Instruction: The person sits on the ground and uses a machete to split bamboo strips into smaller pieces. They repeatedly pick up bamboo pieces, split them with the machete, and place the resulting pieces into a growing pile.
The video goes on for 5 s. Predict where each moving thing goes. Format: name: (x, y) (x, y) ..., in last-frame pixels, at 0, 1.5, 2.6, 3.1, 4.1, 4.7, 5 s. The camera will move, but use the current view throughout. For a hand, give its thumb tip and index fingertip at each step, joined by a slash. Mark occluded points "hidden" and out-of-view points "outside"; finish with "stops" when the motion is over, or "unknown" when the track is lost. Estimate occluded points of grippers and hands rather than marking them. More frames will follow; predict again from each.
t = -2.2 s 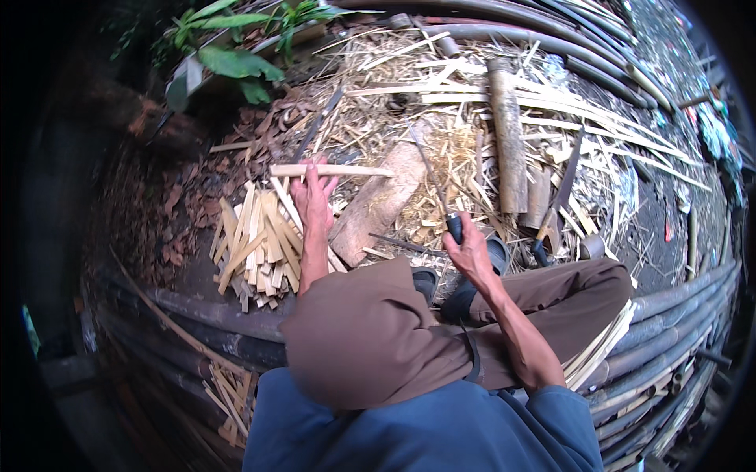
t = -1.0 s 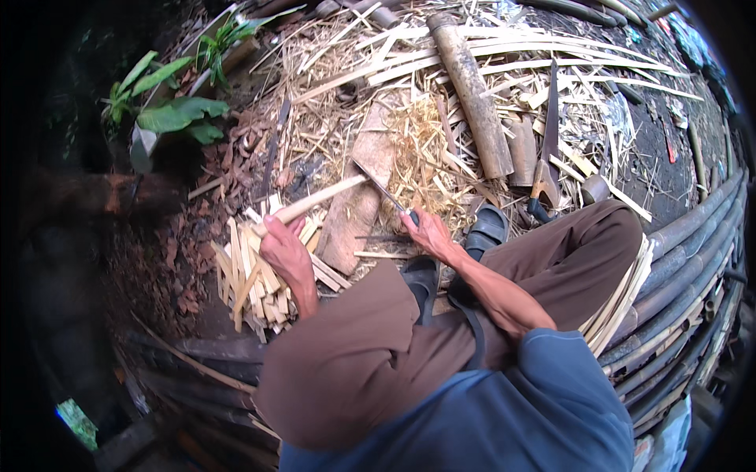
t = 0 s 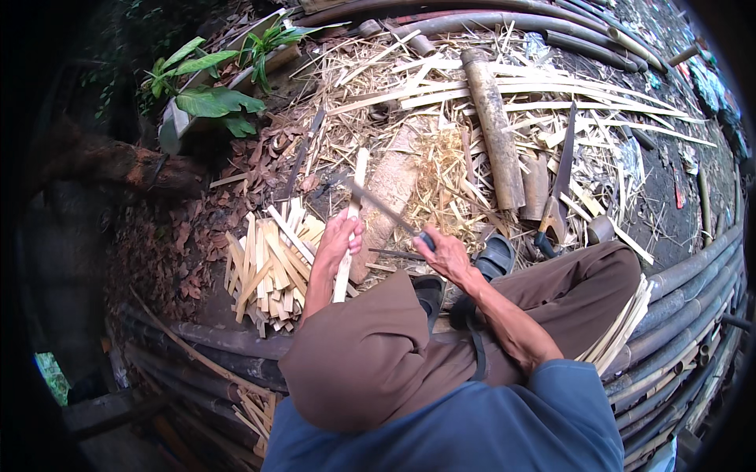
black-handled machete: (391, 215) (370, 103) (408, 170) (391, 193) (373, 186) (341, 189) (345, 224)
flat bamboo strip: (352, 222) (283, 277) (340, 190) (383, 203) (386, 208) (346, 215) (350, 221)
left hand: (354, 216)/(359, 213) (288, 253)/(310, 224) (314, 181)/(336, 156) (365, 192)/(391, 200) (388, 199)/(394, 197) (304, 220)/(321, 206) (289, 149)/(277, 121)
right hand: (415, 242)/(426, 238) (381, 162)/(391, 153) (424, 235)/(423, 191) (411, 215)/(405, 238) (403, 232)/(392, 205) (378, 240)/(383, 223) (364, 256)/(382, 258)

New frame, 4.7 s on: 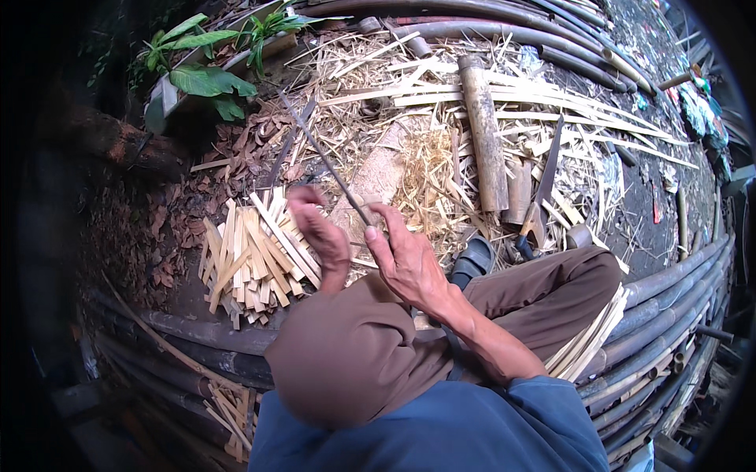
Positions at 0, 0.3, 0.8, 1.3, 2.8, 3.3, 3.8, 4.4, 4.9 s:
black-handled machete: (337, 177) (335, 213) (329, 191) (339, 206) (348, 225) (349, 230) (381, 229) (427, 170) (405, 164)
flat bamboo strip: (340, 203) (341, 211) (336, 206) (350, 210) (334, 213) (325, 214) (319, 216) (336, 155) (380, 177)
left hand: (298, 205)/(313, 192) (301, 123)/(292, 94) (303, 205)/(319, 224) (309, 213)/(322, 220) (275, 229)/(298, 232) (268, 229)/(290, 233) (264, 230)/(282, 235) (350, 147)/(346, 134) (365, 169)/(387, 178)
right hand: (371, 231)/(376, 214) (354, 248)/(371, 251) (353, 232)/(356, 248) (366, 245)/(373, 255) (361, 244)/(366, 248) (373, 251)/(381, 257) (398, 247)/(402, 255) (432, 210)/(433, 183) (427, 193)/(406, 214)

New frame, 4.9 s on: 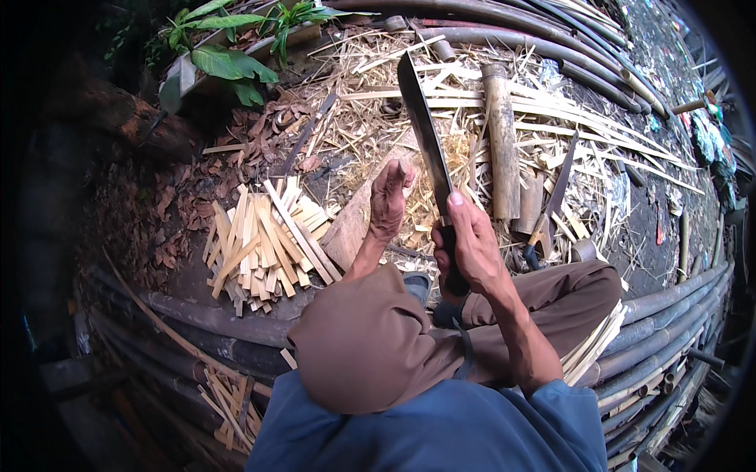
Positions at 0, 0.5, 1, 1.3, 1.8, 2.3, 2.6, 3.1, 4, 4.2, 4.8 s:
black-handled machete: (433, 165) (430, 175) (417, 158) (419, 151) (402, 135) (368, 138) (402, 93) (402, 144) (395, 152) (391, 155) (418, 151)
flat bamboo strip: (404, 175) (418, 177) (414, 176) (419, 170) (405, 161) (371, 151) (394, 114) (402, 156) (403, 157) (397, 148) (423, 152)
left hand: (391, 165)/(411, 177) (409, 174)/(427, 185) (406, 172)/(426, 179) (408, 170)/(424, 174) (410, 178)/(403, 160) (397, 195)/(385, 165) (358, 232)/(351, 220) (352, 242)/(351, 237) (348, 231)/(348, 226) (348, 198)/(347, 184) (434, 131)/(427, 108)
right hand: (453, 195)/(429, 214) (449, 193)/(437, 226) (437, 200)/(428, 175) (437, 202)/(429, 173) (425, 185)/(433, 159) (400, 190)/(409, 196) (414, 172)/(419, 170) (423, 182)/(428, 186) (408, 197)/(416, 199) (402, 197)/(412, 203) (428, 186)/(431, 198)

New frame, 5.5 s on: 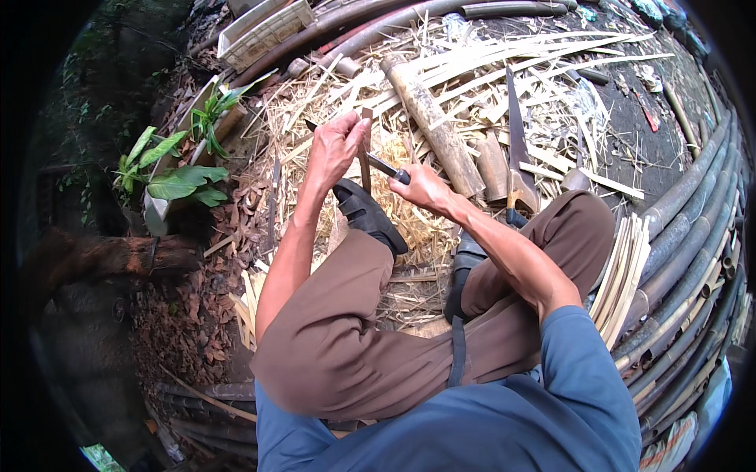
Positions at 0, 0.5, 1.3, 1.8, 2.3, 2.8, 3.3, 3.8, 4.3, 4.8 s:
black-handled machete: (366, 157) (373, 175) (363, 202) (365, 212) (363, 229) (354, 230) (310, 290) (356, 260) (381, 241) (393, 228)
flat bamboo strip: (363, 157) (362, 161) (350, 190) (334, 201) (315, 214) (294, 254) (303, 266) (299, 266) (293, 268) (317, 247)
pale split-off bamboo strip: hidden hidden hidden hidden (321, 215) (327, 158) stops
left hand: (366, 120)/(356, 134) (359, 130)/(352, 147) (351, 146)/(345, 149) (335, 142)/(329, 151) (302, 163)/(303, 157) (251, 265)/(261, 257) (260, 286)/(278, 283) (259, 284)/(274, 279) (269, 269)/(270, 259) (283, 242)/(288, 232)
right hand: (391, 185)/(399, 183) (399, 198)/(410, 199) (388, 235)/(389, 223) (401, 231)/(401, 219) (406, 241)/(406, 228) (386, 260)/(386, 244) (355, 292)/(368, 286) (383, 275)/(393, 269) (401, 258)/(405, 266) (409, 252)/(421, 245)

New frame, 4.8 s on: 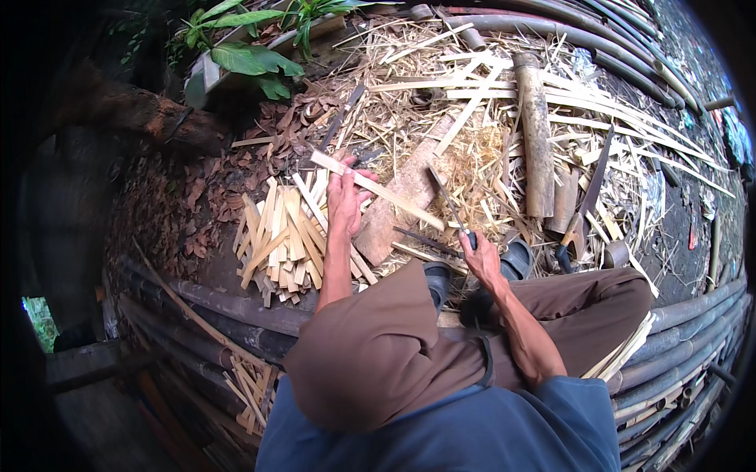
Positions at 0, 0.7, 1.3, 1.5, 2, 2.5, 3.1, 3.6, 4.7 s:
black-handled machete: (452, 208) (371, 210) (358, 214) (354, 222) (398, 229) (440, 210) (446, 145) (430, 193) (433, 221)
flat bamboo strip: (377, 190) (361, 194) (367, 202) (369, 203) (365, 200) (355, 154) (378, 203) (373, 197) (674, 277)
left hand: (346, 169)/(352, 161) (303, 201)/(316, 198) (321, 211)/(337, 213) (326, 213)/(340, 216) (314, 209)/(329, 206) (366, 170)/(362, 157) (360, 237)/(366, 222) (368, 231)/(378, 228) (512, 195)/(516, 200)
right hand: (459, 237)/(468, 236) (395, 252)/(404, 246) (390, 260)/(399, 254) (390, 266)/(398, 257) (419, 254)/(427, 250) (443, 241)/(453, 241) (470, 194)/(476, 192) (457, 220)/(470, 213) (641, 347)/(631, 348)

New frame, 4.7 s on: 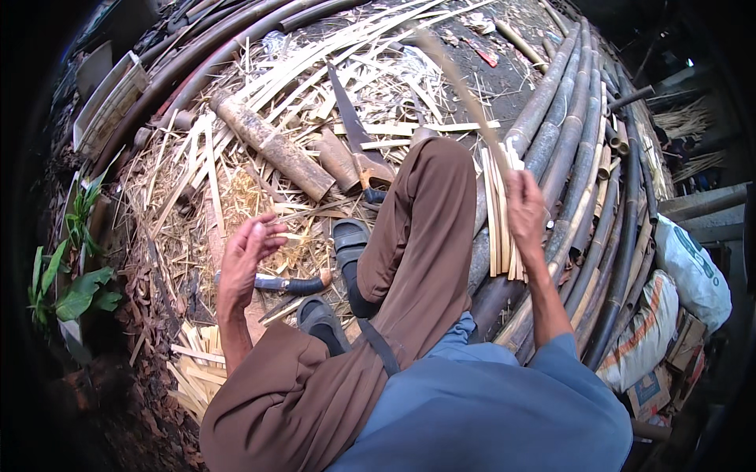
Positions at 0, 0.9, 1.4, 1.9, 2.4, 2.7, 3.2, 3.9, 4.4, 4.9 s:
black-handled machete: (272, 284) (272, 284) (272, 284) (272, 284) (272, 284) (272, 284) (268, 280) (237, 312) (262, 269) (262, 279)
pale split-off bamboo strip: (213, 177) (213, 177) (203, 175) (191, 283) (191, 317) (199, 311) (177, 337) (200, 320) (201, 315) (239, 325)
left hand: (255, 223)/(272, 217) (285, 330)/(290, 325) (274, 333)/(277, 327) (142, 280)/(158, 274) (146, 329)/(143, 315) (154, 322)/(148, 310) (158, 358)/(154, 355) (183, 341)/(193, 329) (200, 308)/(191, 303) (211, 326)/(237, 311)
right hand: (508, 180)/(503, 190) (258, 202)/(256, 202) (232, 218)/(230, 204) (282, 276)/(261, 274) (272, 292)/(260, 286) (273, 285)/(276, 281) (304, 293)/(297, 270) (275, 309)/(286, 296) (284, 288)/(301, 287) (289, 288)/(298, 275)

